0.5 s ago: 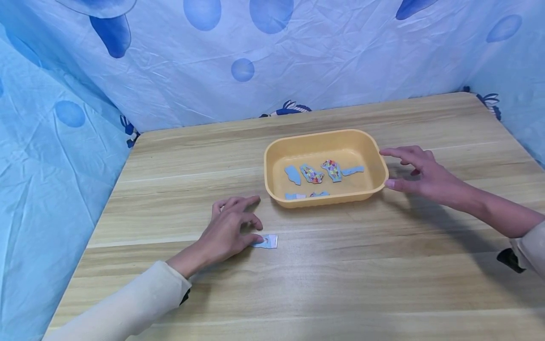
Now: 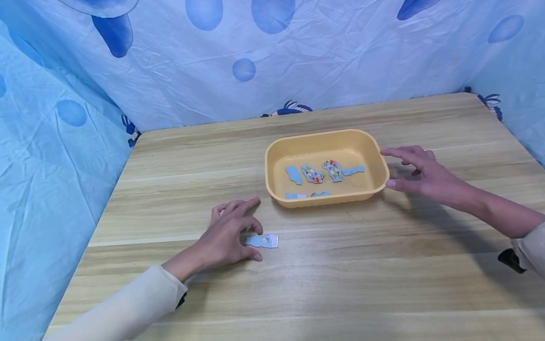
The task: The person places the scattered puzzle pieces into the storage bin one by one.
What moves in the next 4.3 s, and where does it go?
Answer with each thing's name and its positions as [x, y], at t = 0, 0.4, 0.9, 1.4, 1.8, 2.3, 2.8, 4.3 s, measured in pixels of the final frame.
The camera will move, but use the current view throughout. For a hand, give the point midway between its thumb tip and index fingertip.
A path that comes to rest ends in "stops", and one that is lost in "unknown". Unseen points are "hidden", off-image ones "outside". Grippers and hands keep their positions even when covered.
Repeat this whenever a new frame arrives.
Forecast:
light blue puzzle piece with a white end: [262, 241] [262, 241] [262, 238] [260, 234] [258, 225] [261, 211] [273, 196] [311, 175]
left hand: [255, 250] [254, 246] [254, 245] [252, 240] [249, 231] [251, 216] [263, 200] [303, 177]

